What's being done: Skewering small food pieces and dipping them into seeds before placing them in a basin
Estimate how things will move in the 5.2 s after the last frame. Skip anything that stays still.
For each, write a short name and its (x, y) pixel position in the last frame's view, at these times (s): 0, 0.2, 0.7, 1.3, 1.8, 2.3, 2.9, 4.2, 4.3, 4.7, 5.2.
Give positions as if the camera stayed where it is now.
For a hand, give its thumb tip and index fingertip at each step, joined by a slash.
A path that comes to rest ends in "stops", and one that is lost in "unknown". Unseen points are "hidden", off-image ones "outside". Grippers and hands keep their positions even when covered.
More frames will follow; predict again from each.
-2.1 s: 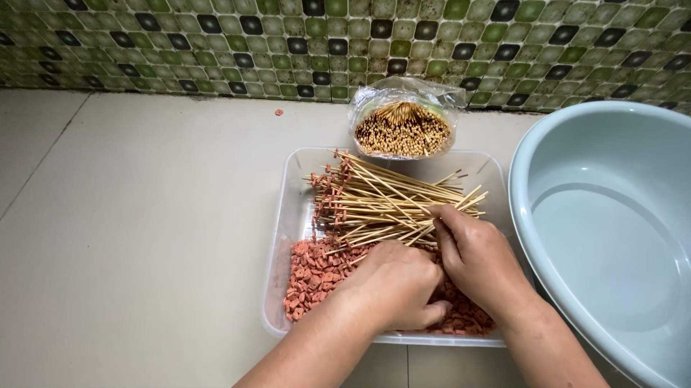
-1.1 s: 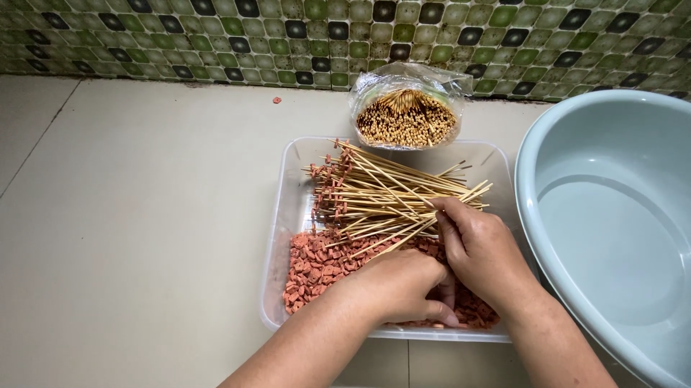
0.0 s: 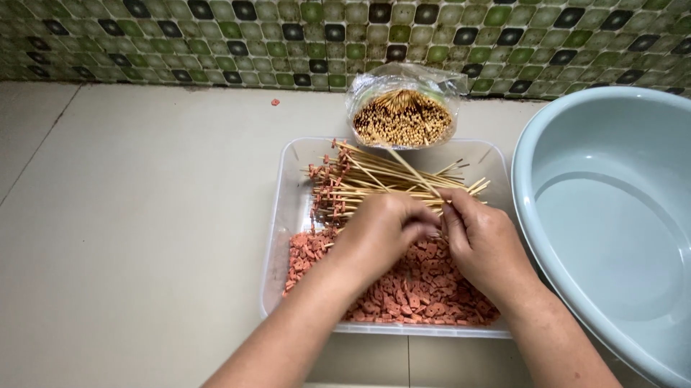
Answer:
bamboo skewer: (428, 185) (423, 169) (406, 177) (403, 182) (401, 182) (402, 181) (403, 181) (395, 169) (395, 169) (395, 169) hidden
left hand: (434, 230)/(440, 229) (397, 179)/(407, 166) (363, 145)/(358, 130) (348, 137)/(338, 127) (349, 143)/(343, 132) (352, 145)/(351, 138) (368, 151)/(352, 140) (360, 167)/(356, 163) (362, 167)/(356, 163) (372, 173)/(362, 165) (393, 141)/(401, 125)
right hand: (446, 210)/(431, 194) (451, 209)/(433, 181) (437, 211)/(415, 181) (442, 216)/(418, 192) (442, 220)/(420, 194) (445, 218)/(420, 190) (443, 213)/(417, 187) (436, 228)/(438, 179) (436, 230)/(438, 180) (434, 222)/(431, 182) (441, 213)/(428, 184)

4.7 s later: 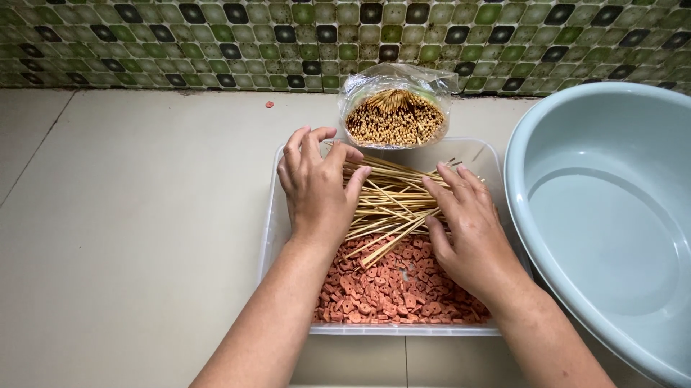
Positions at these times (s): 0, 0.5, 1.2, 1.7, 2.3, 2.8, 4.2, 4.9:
bamboo skewer: hidden hidden hidden hidden (400, 116) (390, 132) (396, 189) (398, 192)
left hand: (365, 173)/(355, 166) (385, 141)/(392, 125) (389, 114)/(388, 110) (395, 113)/(388, 114) (397, 135)/(396, 134) (389, 126)/(386, 124) (397, 273)/(379, 278) (387, 311)/(383, 303)
right hand: (428, 221)/(424, 181) (435, 211)/(421, 182) (437, 213)/(419, 188) (435, 214)/(418, 191) (434, 214)/(415, 202) stops

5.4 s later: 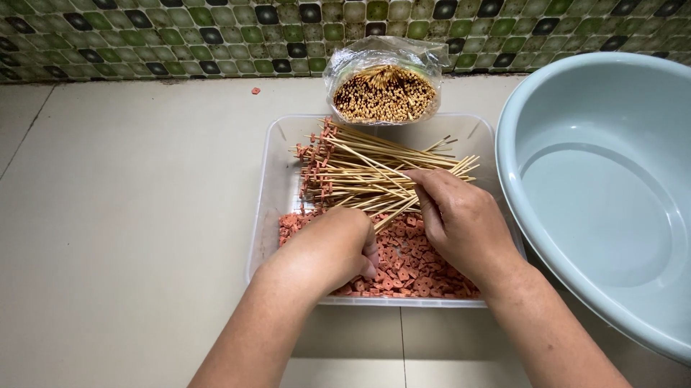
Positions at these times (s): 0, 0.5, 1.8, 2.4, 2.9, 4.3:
bamboo skewer: (387, 167) (387, 167) (401, 156) (386, 158) (384, 161) (389, 156)
left hand: (371, 280)/(367, 280) (364, 277)/(366, 270) (366, 167)/(379, 157) (337, 120)/(331, 106) (340, 123)/(340, 105) (364, 149)/(353, 150)
right hand: (423, 189)/(407, 176) (424, 191)/(406, 178) (430, 193)/(413, 149) (428, 200)/(397, 157) (424, 200)/(394, 160) (432, 187)/(414, 174)

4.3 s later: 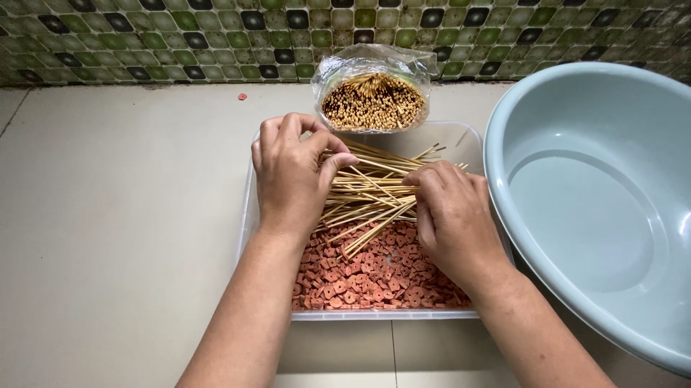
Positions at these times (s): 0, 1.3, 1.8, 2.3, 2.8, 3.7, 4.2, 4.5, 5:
left hand: (353, 158)/(341, 159) (345, 167)/(340, 159) (363, 159)/(349, 159) (381, 111)/(387, 102) (363, 104)/(365, 90) (339, 86)/(341, 94) (350, 98)/(349, 94) (360, 70)/(362, 72) outside/(301, 0)
right hand: (421, 196)/(403, 182) (412, 212)/(396, 178) (411, 214)/(393, 174) (413, 216)/(395, 174) (414, 215)/(394, 171) (413, 217)/(394, 174) (414, 214)/(392, 181) (417, 213)/(393, 180) (418, 209)/(399, 157)

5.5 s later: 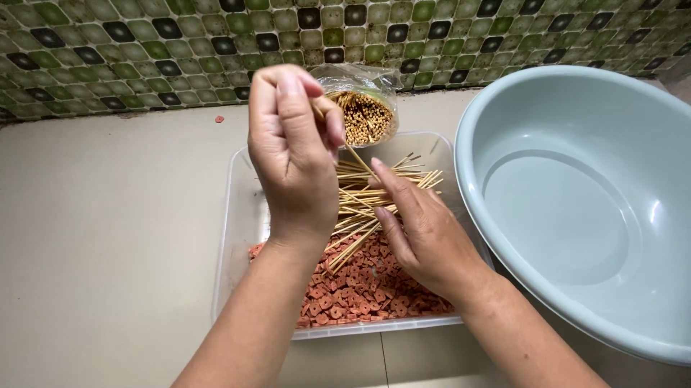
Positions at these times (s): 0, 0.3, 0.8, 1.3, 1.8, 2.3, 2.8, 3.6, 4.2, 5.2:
bamboo skewer: (348, 148) (357, 158) (352, 159) (350, 163) (350, 167) (349, 168) (348, 169) (346, 178) (343, 186) (346, 189)
small pink food slice: hidden hidden hidden hidden hidden hidden hidden (308, 144) (292, 155) (294, 159)
left hand: (291, 83)/(316, 99) (285, 115)/(320, 114) (387, 300)/(386, 273) (383, 316)/(372, 293) (378, 293)/(370, 291) (379, 292)/(374, 289) (386, 253)/(393, 249) (305, 145)/(287, 131) (283, 140)/(284, 135) (286, 145)/(288, 151)
right hand: (377, 213)/(375, 163) (397, 206)/(384, 172) (399, 201)/(379, 175) (396, 210)/(380, 181) (395, 210)/(378, 181) (398, 207)/(375, 181) (395, 209)/(374, 184) (395, 219)/(367, 181) (390, 217)/(364, 186) (395, 222)/(366, 194)

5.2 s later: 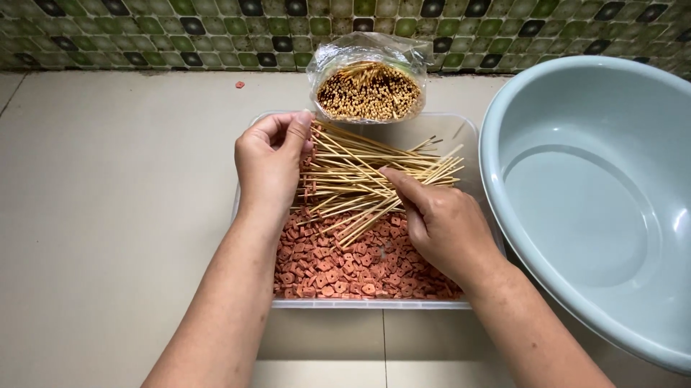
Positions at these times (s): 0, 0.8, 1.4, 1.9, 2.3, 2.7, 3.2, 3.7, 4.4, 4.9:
bamboo skewer: (363, 163) (369, 150) (370, 146) (373, 148) (373, 148) (373, 148) (373, 148) hidden hidden hidden
bamboo skewer: hidden hidden hidden hidden hidden hidden (355, 70) (350, 106) (344, 161) (358, 151)
left hand: (306, 112)/(307, 119) (313, 110)/(303, 110) (314, 114)/(298, 117) (310, 125)/(292, 112) (307, 132)/(293, 111) (348, 88)/(353, 82) (325, 50)/(331, 65) (360, 81)/(353, 73) (263, 144)/(284, 146) (401, 282)/(399, 260)
right hand: (411, 200)/(384, 169) (424, 185)/(406, 175) (416, 194)/(411, 164) (412, 203)/(409, 164) (411, 205)/(398, 174) (410, 203)/(394, 174) (411, 200)/(392, 169) (413, 189)/(401, 145) (408, 190)/(388, 166) (405, 178)/(387, 174)

